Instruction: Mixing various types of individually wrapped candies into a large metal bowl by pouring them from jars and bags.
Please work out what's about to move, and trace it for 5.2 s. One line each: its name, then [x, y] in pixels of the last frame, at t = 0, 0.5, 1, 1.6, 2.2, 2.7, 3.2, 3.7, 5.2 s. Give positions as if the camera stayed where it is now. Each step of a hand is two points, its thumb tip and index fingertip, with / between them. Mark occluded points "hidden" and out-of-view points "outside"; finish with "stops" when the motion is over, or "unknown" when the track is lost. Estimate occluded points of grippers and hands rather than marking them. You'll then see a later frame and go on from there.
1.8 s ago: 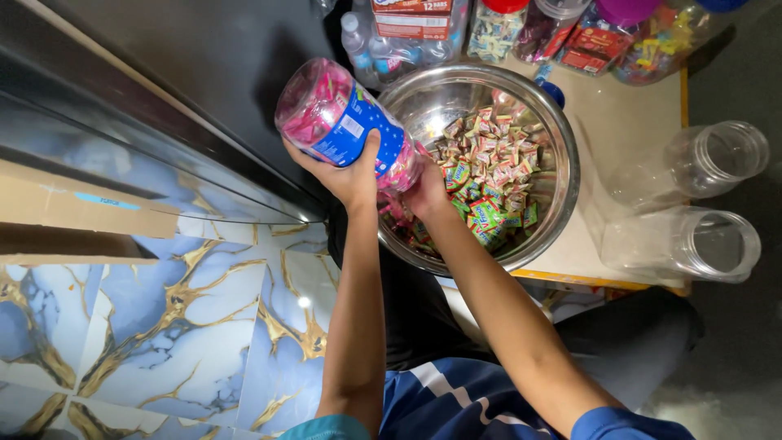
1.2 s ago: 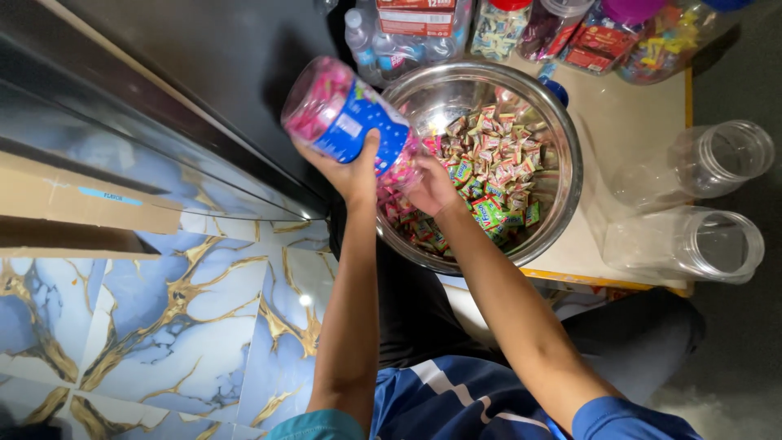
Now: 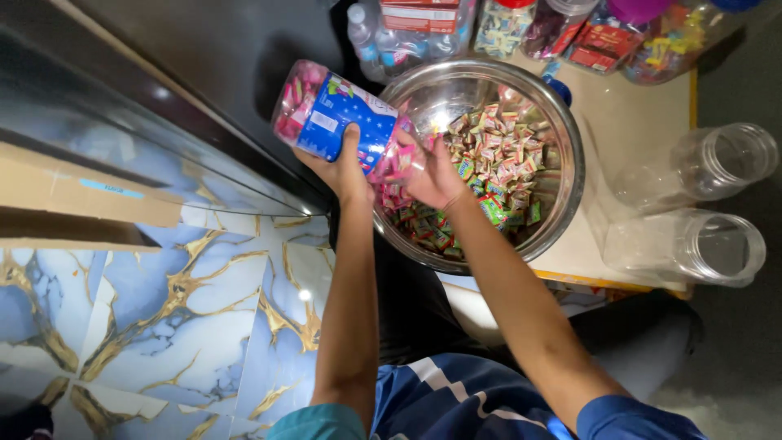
clear plastic jar with blue label: [345, 125] [324, 108] [342, 121] [357, 130] [345, 140] [346, 130] [360, 133] [338, 127] [361, 123]
left hand: [354, 128]/[295, 130] [346, 115]/[255, 118] [374, 130]/[279, 118] [379, 144]/[294, 134] [352, 152]/[293, 149] [369, 142]/[280, 134] [364, 145]/[306, 128] [351, 138]/[277, 130] [375, 137]/[298, 119]
right hand: [442, 131]/[390, 133] [392, 165]/[385, 162] [413, 171]/[401, 156] [433, 148]/[417, 143] [393, 162]/[378, 154] [424, 156]/[417, 153] [455, 146]/[400, 134] [404, 143]/[392, 156] [421, 141]/[393, 129]

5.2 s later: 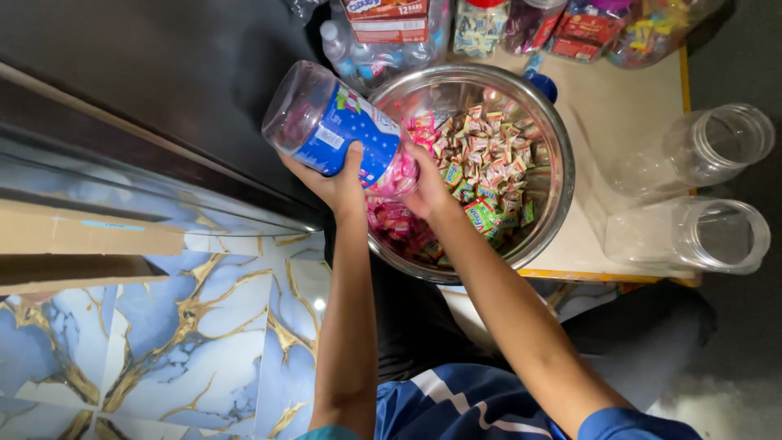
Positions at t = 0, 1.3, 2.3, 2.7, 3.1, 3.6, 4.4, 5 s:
clear plastic jar with blue label: [342, 132] [322, 126] [317, 111] [326, 116] [328, 119] [351, 126] [724, 40] [699, 90]
left hand: [358, 144]/[279, 136] [321, 135]/[265, 138] [356, 131]/[250, 108] [369, 136]/[263, 113] [366, 142]/[264, 116] [354, 135]/[294, 128] [523, 191]/[508, 169] [689, 172]/[676, 102]
right hand: [405, 143]/[377, 133] [420, 160]/[410, 153] [402, 201]/[411, 163] [385, 217]/[402, 161] [412, 143]/[439, 108] [447, 135]/[439, 123] [716, 92]/outside [679, 98]/[735, 31]

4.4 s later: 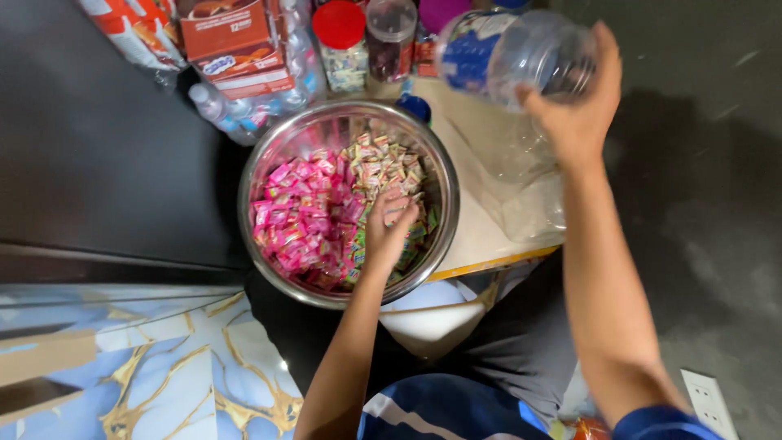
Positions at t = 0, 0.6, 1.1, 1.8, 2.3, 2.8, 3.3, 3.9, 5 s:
clear plastic jar with blue label: [513, 59] [527, 91] [517, 95] stops
unlabeled clear plastic candy jar: [491, 40] [491, 40] [491, 40] [495, 31] [509, 21] [471, 32] [352, 175] [276, 165] [279, 117]
blue jar lid: outside outside outside outside outside outside [418, 182] [406, 164] [364, 163]
left hand: [414, 208]/[399, 190] [538, 159]/[512, 105] [523, 95]/[496, 83] [483, 143]/[472, 122] [465, 127]/[457, 119] [432, 120]/[439, 107] [316, 192]/[334, 174] [226, 173]/[235, 165] [295, 116]/[204, 113]
right hand: [526, 97]/[597, 29] [517, 100]/[540, 41] [533, 113]/[527, 66] [487, 12]/outside outside [529, 10]/outside [408, 194]/[419, 154] [388, 195]/[405, 137] [372, 140]/[358, 140]

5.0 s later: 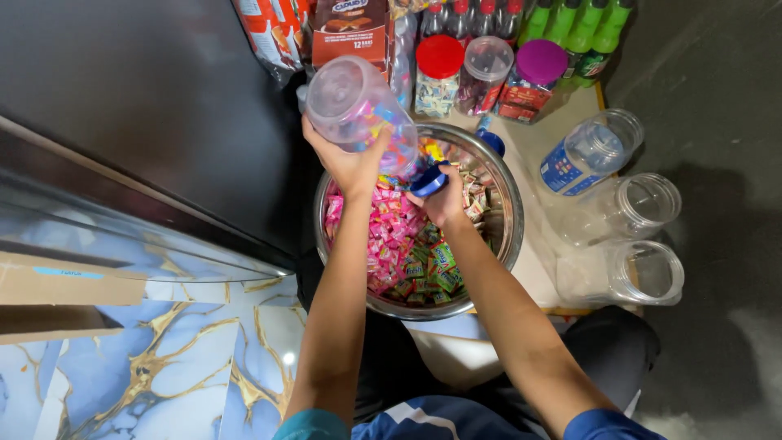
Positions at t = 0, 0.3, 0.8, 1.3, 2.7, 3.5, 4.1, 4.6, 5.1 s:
unlabeled clear plastic candy jar: [364, 122] [363, 113] [357, 111] [405, 192] [640, 79] [590, 104] [660, 37] [700, 110] [620, 123]
blue jar lid: [429, 182] [429, 180] [450, 185] [491, 220] [700, 140] [610, 82] [691, 38] [763, 87] [715, 243]
left hand: [387, 126]/[308, 106] [392, 125]/[311, 100] [388, 126]/[298, 108] [374, 193]/[372, 188] [520, 225]/[511, 200] [582, 157]/[565, 150] [613, 151]/[565, 92] [658, 166]/[645, 73] [617, 165]/[573, 101]
right hand: [443, 163]/[428, 160] [442, 162]/[424, 160] [459, 168]/[451, 168] [509, 209]/[487, 197] [634, 155]/[732, 107] [589, 104]/[617, 54] [643, 67]/[715, 7] [717, 138]/[761, 51] [738, 255]/[718, 206]

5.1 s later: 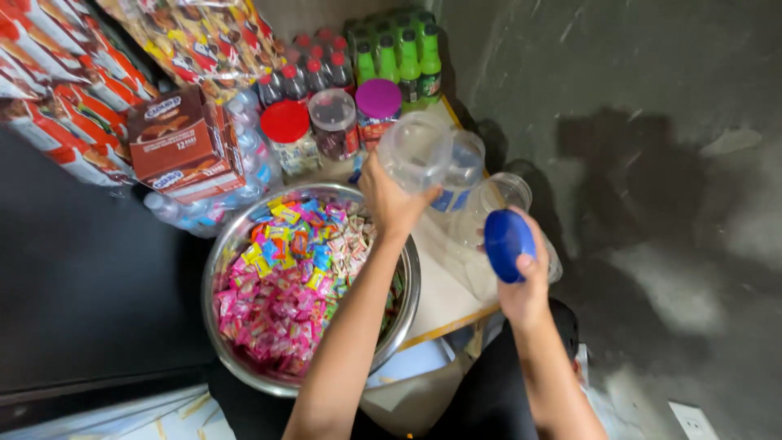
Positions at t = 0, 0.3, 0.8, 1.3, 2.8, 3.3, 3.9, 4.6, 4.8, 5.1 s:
unlabeled clear plastic candy jar: [411, 155] [408, 136] [412, 125] [427, 116] stops
blue jar lid: [508, 246] [501, 258] [498, 262] [486, 268] [340, 162] [343, 169] [347, 173] [352, 178] stops
square candy jar with red label: [376, 127] [376, 127] [376, 127] [376, 127] [358, 110] [371, 107] [322, 142] [322, 308] [327, 298] [299, 274]
purple jar lid: [378, 98] [378, 98] [378, 98] [378, 98] [360, 82] [375, 75] [368, 93] [356, 264] [388, 242] [394, 244]
left hand: [436, 183]/[373, 141] [431, 162]/[380, 128] [421, 159]/[380, 126] [415, 169]/[408, 149] [365, 187]/[357, 163] [368, 197]/[366, 183] [372, 215]/[353, 188] [295, 310]/[326, 289] [275, 311]/[321, 291] [264, 294]/[278, 274]
right hand: [523, 255]/[511, 204] [510, 271]/[500, 226] [505, 274]/[498, 237] [506, 270]/[488, 250] [352, 103]/[357, 50] [359, 97]/[378, 57] [346, 137]/[352, 78] [351, 309]/[333, 242] [387, 294]/[352, 224] [398, 257]/[377, 224]

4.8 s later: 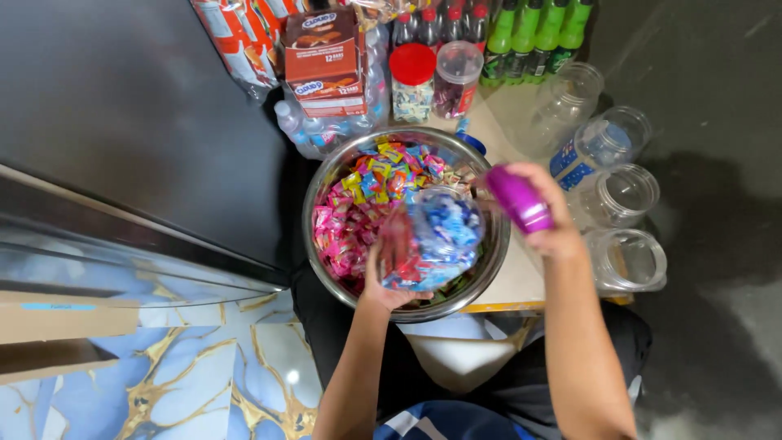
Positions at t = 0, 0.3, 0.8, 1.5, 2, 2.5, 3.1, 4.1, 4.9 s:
square candy jar with red label: [428, 241] [404, 213] [412, 193] [414, 173] [420, 164] [418, 152] [420, 157] [430, 152] [429, 139]
purple jar lid: [518, 200] [505, 211] [478, 203] [478, 191] [473, 189] [457, 173] [479, 191] [466, 197] [470, 207]
left hand: [376, 239]/[418, 236] [370, 221]/[380, 210] [409, 184]/[371, 173] [412, 157]/[377, 134] [428, 156]/[378, 128] [435, 152]/[384, 110] [431, 152]/[385, 111] [445, 154]/[399, 105] [446, 147]/[404, 87]
right hand: [519, 241]/[499, 169] [522, 217]/[501, 185] [505, 194]/[476, 178] [514, 184]/[465, 162] [484, 183]/[476, 170] [446, 183]/[475, 149] [513, 178]/[478, 163] [497, 181]/[469, 171] [494, 191]/[474, 184]

